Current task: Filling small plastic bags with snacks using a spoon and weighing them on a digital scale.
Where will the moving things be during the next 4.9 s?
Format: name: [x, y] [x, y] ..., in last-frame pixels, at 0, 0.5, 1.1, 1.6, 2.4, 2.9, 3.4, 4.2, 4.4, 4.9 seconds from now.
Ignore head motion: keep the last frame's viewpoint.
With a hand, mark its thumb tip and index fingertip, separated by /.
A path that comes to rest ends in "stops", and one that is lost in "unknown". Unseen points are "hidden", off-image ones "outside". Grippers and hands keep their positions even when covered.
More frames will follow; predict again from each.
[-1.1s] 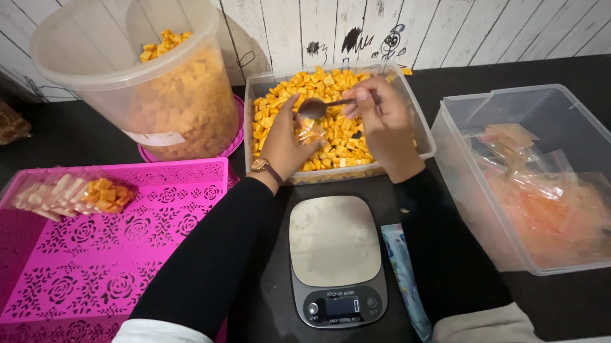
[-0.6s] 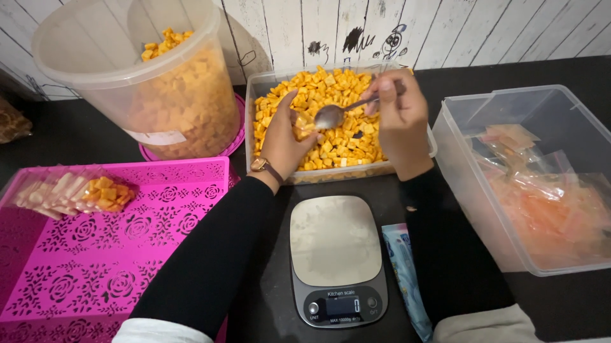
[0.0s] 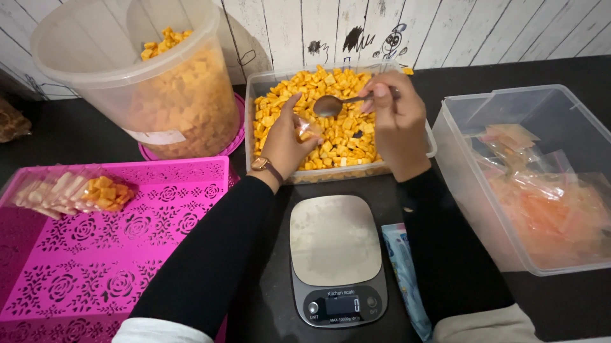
metal spoon: [353, 100] [348, 105] [357, 95] [371, 86] [360, 92] [355, 102] [351, 106] [382, 87] [381, 106] [380, 126]
small clear bag of yellow snacks: [308, 131] [307, 128] [309, 125] [316, 122] [314, 127] [311, 130] [315, 133] [312, 127] [313, 125] [322, 125]
left hand: [322, 142]/[297, 95] [317, 132]/[296, 82] [322, 151]/[298, 98] [325, 140]/[314, 97] [329, 143]/[322, 124] [323, 137]/[318, 116] [324, 148]/[318, 105] [322, 140]/[313, 111] [320, 141]/[310, 101] [326, 141]/[314, 106]
right hand: [384, 83]/[372, 91] [387, 79]/[373, 85] [402, 74]/[389, 79] [413, 73]/[405, 76] [402, 74]/[394, 81] [391, 77]/[382, 82] [379, 84]/[373, 92] [425, 66]/[410, 73] [411, 73]/[398, 84] [386, 96]/[392, 80]

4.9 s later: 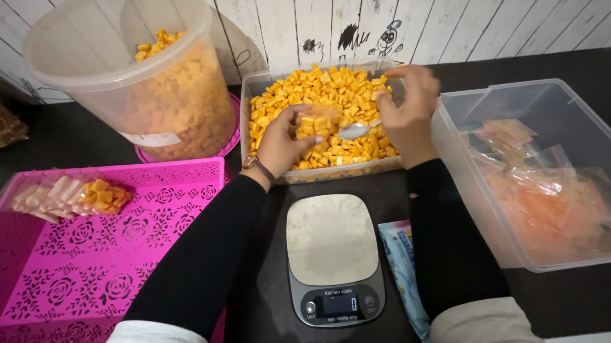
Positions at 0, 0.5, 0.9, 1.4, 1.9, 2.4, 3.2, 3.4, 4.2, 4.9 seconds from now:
small clear bag of yellow snacks: [318, 124] [322, 136] [315, 140] [326, 176] [330, 233] [333, 235] [333, 235] [334, 233] [174, 201] [112, 198]
left hand: [322, 139]/[309, 105] [322, 129]/[320, 122] [308, 117]/[307, 115] [311, 146]/[314, 144] [312, 207]/[318, 202] [309, 199]/[314, 193] [317, 205]/[321, 193] [323, 207]/[330, 194] [151, 190]/[144, 188] [96, 196]/[102, 192]
right hand: [382, 93]/[387, 77] [330, 123]/[330, 111] [317, 126]/[316, 122] [339, 159]/[331, 152] [345, 215]/[338, 208] [359, 207]/[348, 196] [379, 201]/[371, 191] [364, 215]/[354, 199] [164, 187]/[159, 177] [119, 216]/[117, 214]

